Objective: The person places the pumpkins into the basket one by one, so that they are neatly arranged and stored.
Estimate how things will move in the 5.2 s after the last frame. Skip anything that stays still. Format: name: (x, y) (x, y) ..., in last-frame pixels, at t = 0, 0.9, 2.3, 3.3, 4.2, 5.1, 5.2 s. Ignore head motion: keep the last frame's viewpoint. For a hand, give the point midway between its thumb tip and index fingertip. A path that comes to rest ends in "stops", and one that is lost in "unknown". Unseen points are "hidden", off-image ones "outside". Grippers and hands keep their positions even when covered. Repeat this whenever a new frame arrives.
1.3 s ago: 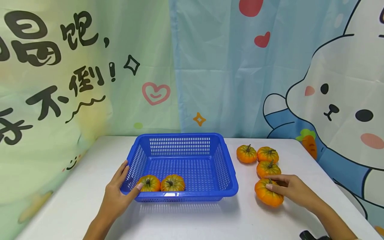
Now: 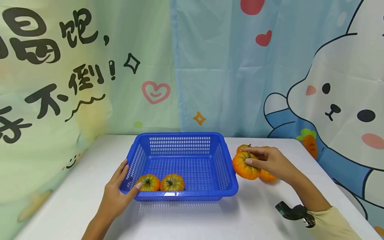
small orange pumpkin: (247, 165) (228, 159) (207, 155) (200, 157) (196, 163) (194, 175) (194, 177)
right hand: (249, 155) (231, 150) (211, 147) (203, 150) (198, 157) (195, 170) (196, 172)

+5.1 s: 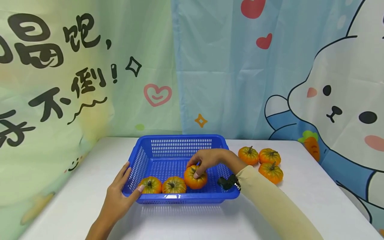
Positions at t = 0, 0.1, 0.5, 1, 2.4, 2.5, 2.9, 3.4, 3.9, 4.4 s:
right hand: (197, 172) (197, 174) (197, 176) (199, 177) (212, 157) (214, 156) (219, 152) (225, 150) (238, 151) (248, 157)

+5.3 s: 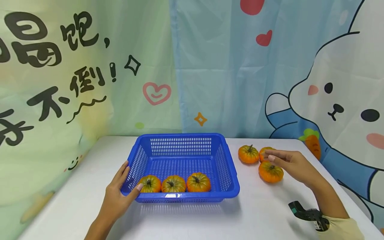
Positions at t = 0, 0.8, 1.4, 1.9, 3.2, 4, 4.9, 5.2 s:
small orange pumpkin: (271, 173) (271, 173) (268, 174) (269, 178) (266, 175) (252, 170) (241, 152) (233, 150)
right hand: (271, 152) (288, 156) (276, 162) (272, 166) (269, 164) (256, 159) (246, 143) (239, 140)

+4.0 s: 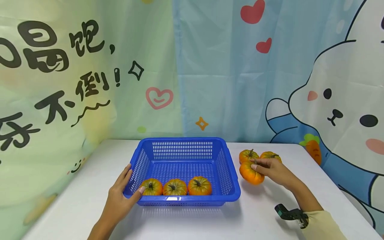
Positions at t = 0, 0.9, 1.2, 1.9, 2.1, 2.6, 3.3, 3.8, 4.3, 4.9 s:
small orange pumpkin: (252, 173) (242, 156) (234, 153) (216, 146) (212, 143) (201, 143) (188, 149) (178, 154) (169, 154) (166, 164)
right hand: (256, 162) (247, 146) (240, 144) (223, 137) (218, 134) (207, 134) (193, 141) (182, 147) (176, 146) unknown

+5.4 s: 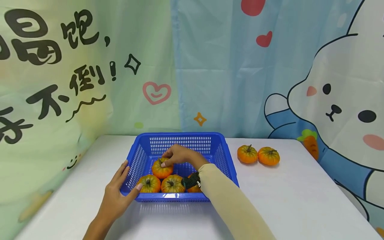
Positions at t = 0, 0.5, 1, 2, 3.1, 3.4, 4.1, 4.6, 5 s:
small orange pumpkin: (162, 168) (162, 169) (158, 168) (153, 166) stops
right hand: (170, 160) (171, 162) (169, 160) (170, 157) (165, 143) (172, 144) (191, 143) (211, 141) (226, 140)

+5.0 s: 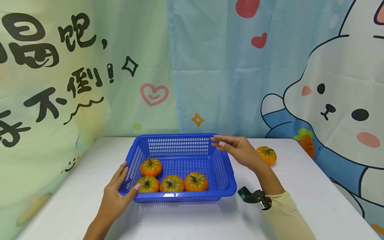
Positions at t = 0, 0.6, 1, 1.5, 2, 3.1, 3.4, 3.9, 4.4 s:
small orange pumpkin: (244, 154) (244, 154) (244, 154) (244, 154) (244, 153) (236, 156) (236, 156) (235, 155) (237, 151)
right hand: (223, 140) (238, 139) (244, 138) (253, 136) (254, 142) (245, 148) (244, 149) (244, 146) (247, 143)

